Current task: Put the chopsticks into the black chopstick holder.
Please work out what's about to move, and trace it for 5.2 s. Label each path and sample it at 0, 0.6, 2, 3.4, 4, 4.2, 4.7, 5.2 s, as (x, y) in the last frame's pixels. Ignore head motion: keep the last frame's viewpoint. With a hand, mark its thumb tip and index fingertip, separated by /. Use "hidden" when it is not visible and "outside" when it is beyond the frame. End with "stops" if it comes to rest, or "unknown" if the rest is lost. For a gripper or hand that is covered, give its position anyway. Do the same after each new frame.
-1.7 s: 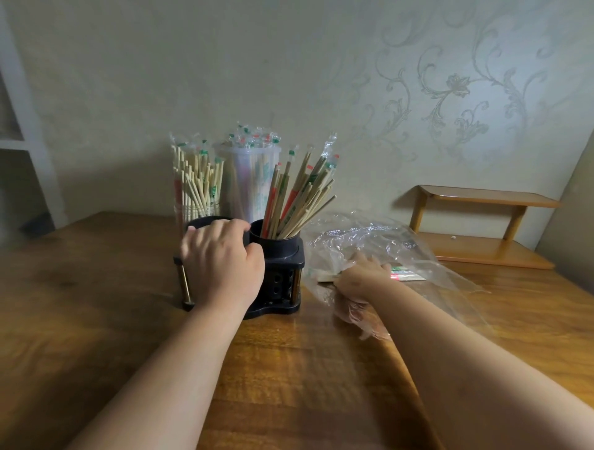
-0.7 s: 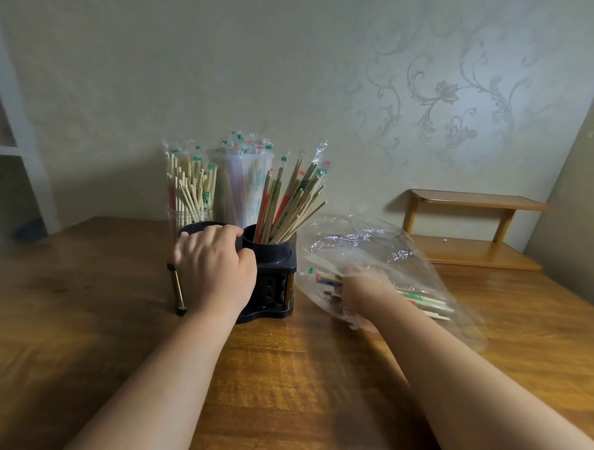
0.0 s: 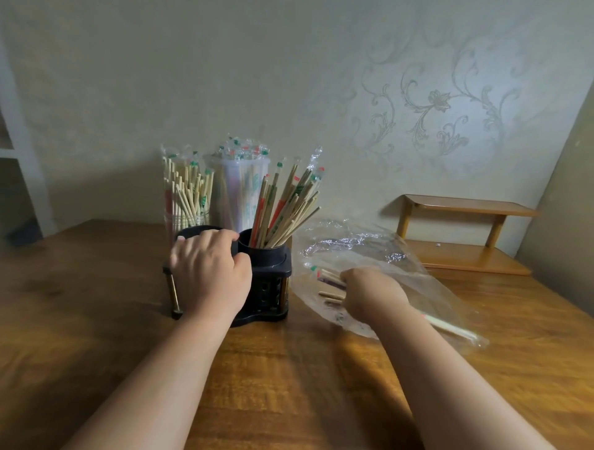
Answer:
bundle of wrapped chopsticks: (394, 304) (392, 311) (379, 232) (284, 209) (291, 208) stops
clear plastic bag: (373, 276) (373, 276) (373, 276) (373, 276) (373, 276) (373, 276) (371, 283) (371, 287)
left hand: (233, 255)/(234, 242) (234, 253)/(234, 241) (235, 255)/(236, 242) (234, 257)/(234, 243) (234, 253)/(232, 241) (234, 255)/(232, 240) (260, 253)/(267, 244) (285, 296)/(314, 262)
right hand: (357, 296)/(346, 291) (351, 292)/(347, 299) (406, 197)/(377, 219) (299, 191)/(300, 217) (301, 216)/(301, 222) (321, 239)/(318, 243) (391, 246)/(389, 250) (420, 304)/(414, 277)

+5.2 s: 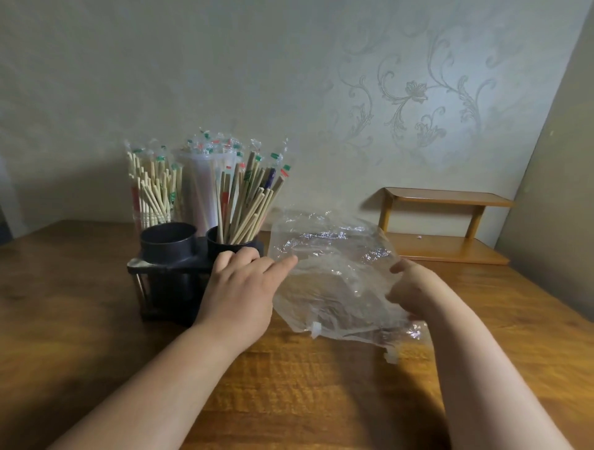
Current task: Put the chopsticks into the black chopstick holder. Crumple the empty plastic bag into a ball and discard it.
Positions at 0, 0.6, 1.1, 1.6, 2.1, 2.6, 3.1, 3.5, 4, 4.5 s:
clear plastic bag: (342, 281) (342, 291) (346, 304) (348, 298) (333, 294) (334, 270) (328, 265) (324, 244) (312, 245) (332, 252)
black chopstick holder: (197, 276) (197, 276) (197, 276) (175, 274) (164, 278) stops
left hand: (257, 292)/(287, 257) (279, 273)/(277, 261) (278, 304)/(295, 255) (272, 289)/(293, 298) (275, 292)/(281, 300) (278, 270)/(260, 265) (290, 267)/(283, 268) (321, 236)/(320, 210) (277, 234)/(290, 211) (329, 263)/(332, 234)
right hand: (395, 296)/(391, 269) (403, 289)/(388, 282) (407, 309)/(386, 304) (411, 287)/(386, 281) (392, 294)/(379, 284) (384, 262)/(392, 297) (359, 279)/(355, 277) (326, 273)/(329, 276) (340, 228)/(312, 235) (323, 240)/(315, 255)

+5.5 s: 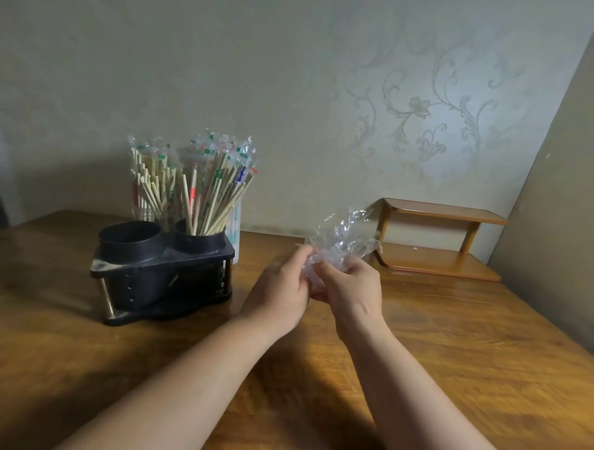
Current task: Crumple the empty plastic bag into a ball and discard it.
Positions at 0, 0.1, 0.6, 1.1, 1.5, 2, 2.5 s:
clear plastic bag: (336, 249) (341, 251) (289, 255) (33, 271) outside outside outside
left hand: (303, 273)/(316, 241) (315, 282)/(327, 240) (220, 273)/(222, 213) outside unknown
right hand: (315, 265)/(316, 266) (327, 266)/(327, 276) (292, 261)/(298, 280) (36, 278)/(68, 302) outside outside outside

